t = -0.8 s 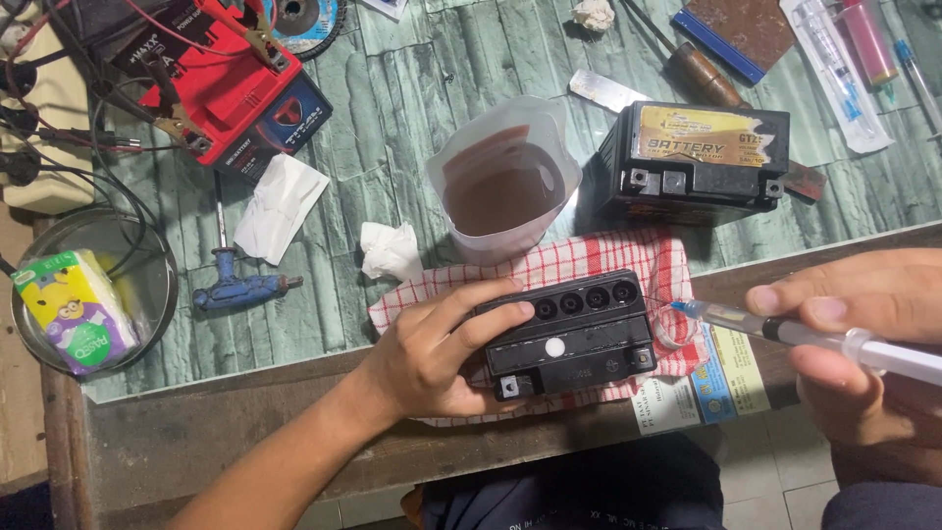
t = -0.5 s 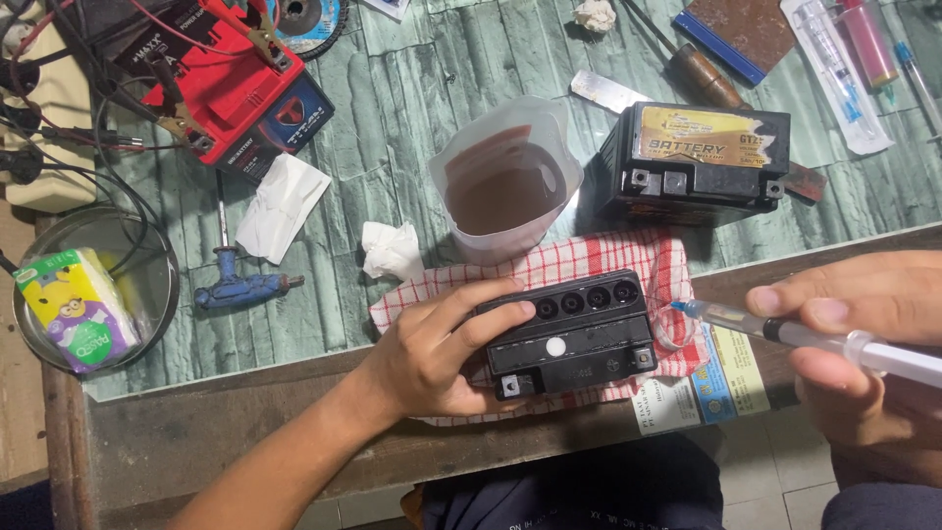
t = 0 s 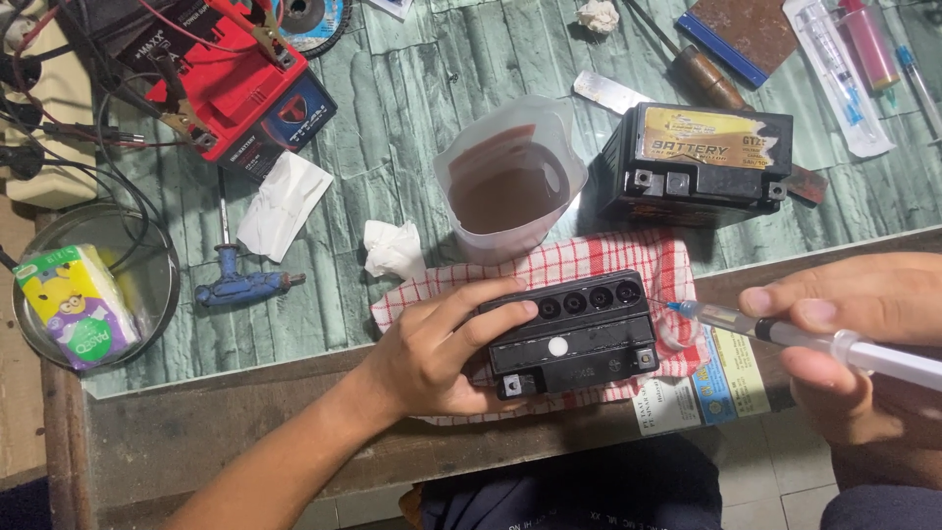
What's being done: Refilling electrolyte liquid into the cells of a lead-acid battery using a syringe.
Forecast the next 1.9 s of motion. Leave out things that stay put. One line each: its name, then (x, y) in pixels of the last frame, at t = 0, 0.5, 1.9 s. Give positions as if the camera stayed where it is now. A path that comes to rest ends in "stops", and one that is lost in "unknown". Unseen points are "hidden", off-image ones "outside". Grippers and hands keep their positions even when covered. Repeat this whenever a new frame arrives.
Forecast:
clear syringe with tube: (804, 337) (786, 343) (797, 340)

